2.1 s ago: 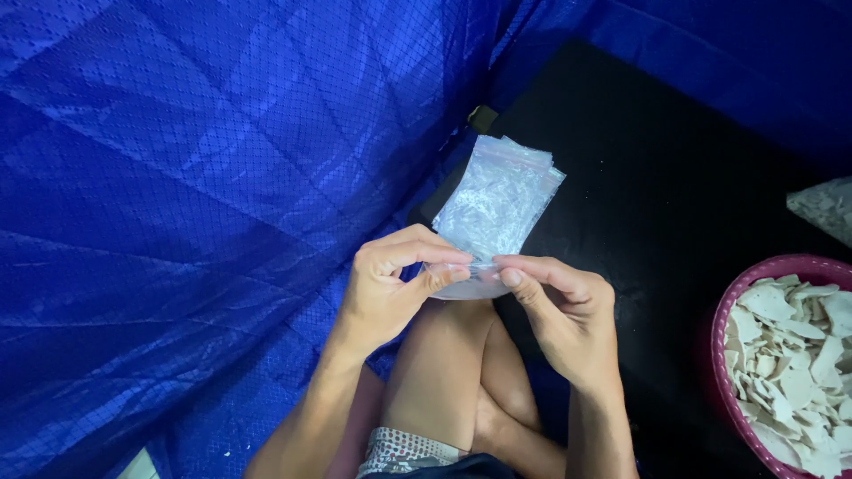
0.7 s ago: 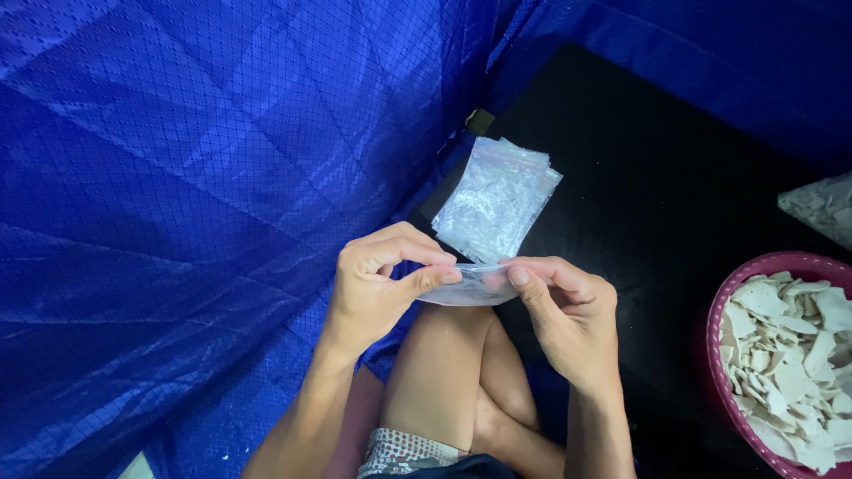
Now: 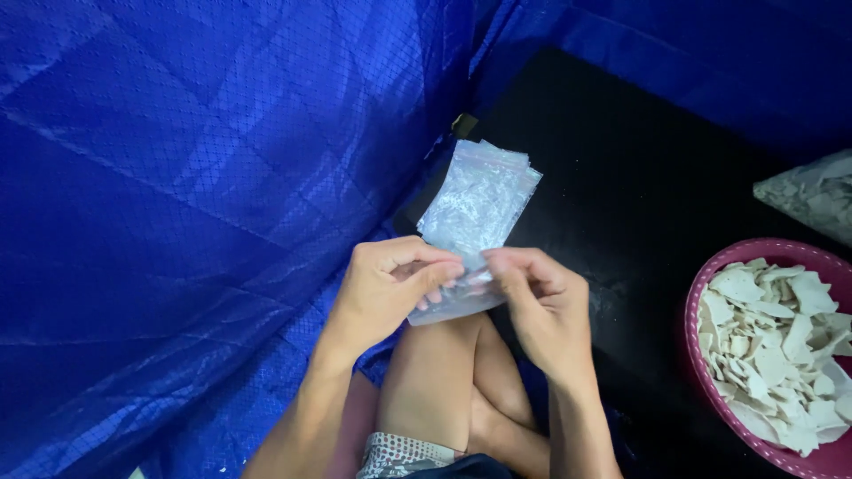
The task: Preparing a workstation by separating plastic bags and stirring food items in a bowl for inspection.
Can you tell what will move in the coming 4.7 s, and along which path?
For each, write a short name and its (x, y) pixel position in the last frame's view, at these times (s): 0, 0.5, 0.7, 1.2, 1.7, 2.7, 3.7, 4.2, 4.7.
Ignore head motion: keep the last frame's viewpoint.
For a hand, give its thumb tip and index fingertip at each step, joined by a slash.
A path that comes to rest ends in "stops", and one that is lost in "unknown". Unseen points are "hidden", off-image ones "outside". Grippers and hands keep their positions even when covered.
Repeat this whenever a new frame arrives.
clear plastic zip bag: (463, 290) (464, 299) (478, 300) (503, 318) (506, 313) (492, 302) (461, 279) (470, 280) (472, 293)
left hand: (455, 270)/(459, 261) (430, 270)/(427, 238) (433, 259)/(437, 249) (465, 313)/(476, 315) (500, 291)/(509, 292) (480, 283)/(490, 277) (422, 227)/(425, 228) (401, 255)/(413, 248) (419, 262)/(435, 264)
right hand: (497, 266)/(485, 260) (512, 270)/(509, 265) (534, 258)/(525, 255) (529, 261)/(527, 258) (522, 267)/(519, 267) (526, 264)/(522, 238) (495, 299)/(496, 295) (510, 277)/(507, 267) (539, 265)/(518, 264)

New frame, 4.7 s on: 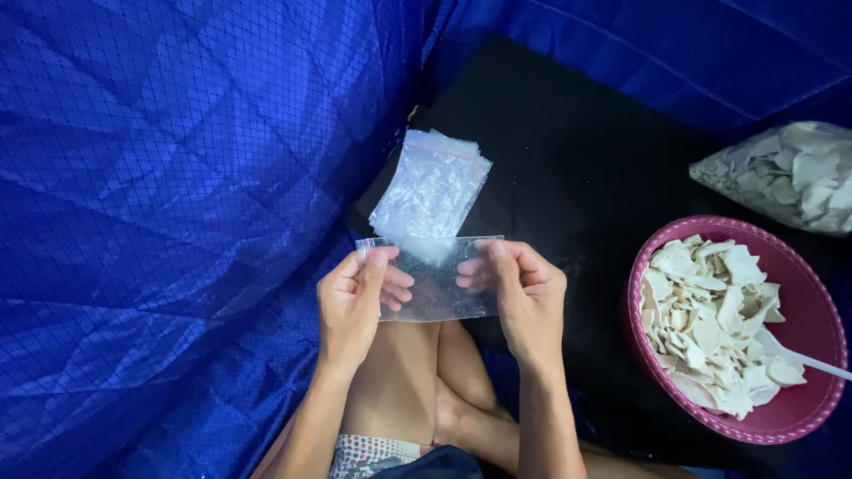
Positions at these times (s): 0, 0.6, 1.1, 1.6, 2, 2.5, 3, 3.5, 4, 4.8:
clear plastic zip bag: (434, 279) (463, 267) (461, 271) (454, 275) (428, 261) (447, 253) (454, 264) (425, 246) (450, 253) (586, 302)
left hand: (379, 254)/(397, 255) (387, 268)/(402, 254) (398, 285)/(398, 254) (402, 287)/(398, 286) (417, 283)/(404, 285) (470, 294)/(462, 280) (440, 269)/(436, 258) (465, 297)/(464, 277) (446, 298)/(441, 260) (555, 264)/(539, 209)
right hand: (496, 245)/(477, 247) (538, 225)/(512, 232) (530, 223)/(501, 229) (521, 228)/(496, 236) (503, 254)/(527, 223) (475, 285)/(479, 254) (486, 261)/(494, 232) (452, 267)/(458, 251) (467, 265)/(468, 253) (620, 358)/(665, 354)

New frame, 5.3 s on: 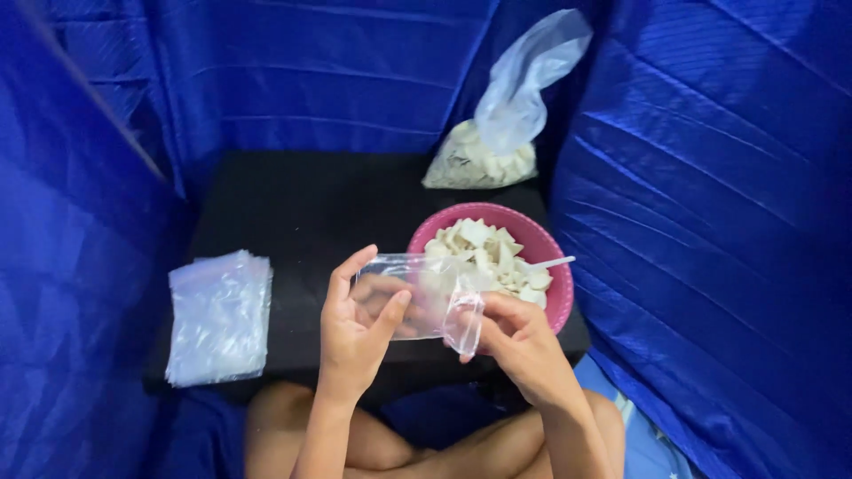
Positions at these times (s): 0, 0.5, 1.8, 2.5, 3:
clear plastic zip bag: (419, 299) (464, 290) (443, 289) (406, 294) (368, 296)
left hand: (404, 303)/(374, 253) (435, 278)/(421, 246) (406, 269)/(372, 229) (396, 297)/(321, 237) (391, 324)/(380, 256)
right hand: (465, 321)/(453, 324) (494, 298)/(487, 283) (478, 310)/(467, 293) (435, 318)/(427, 267) (383, 303)/(378, 302)

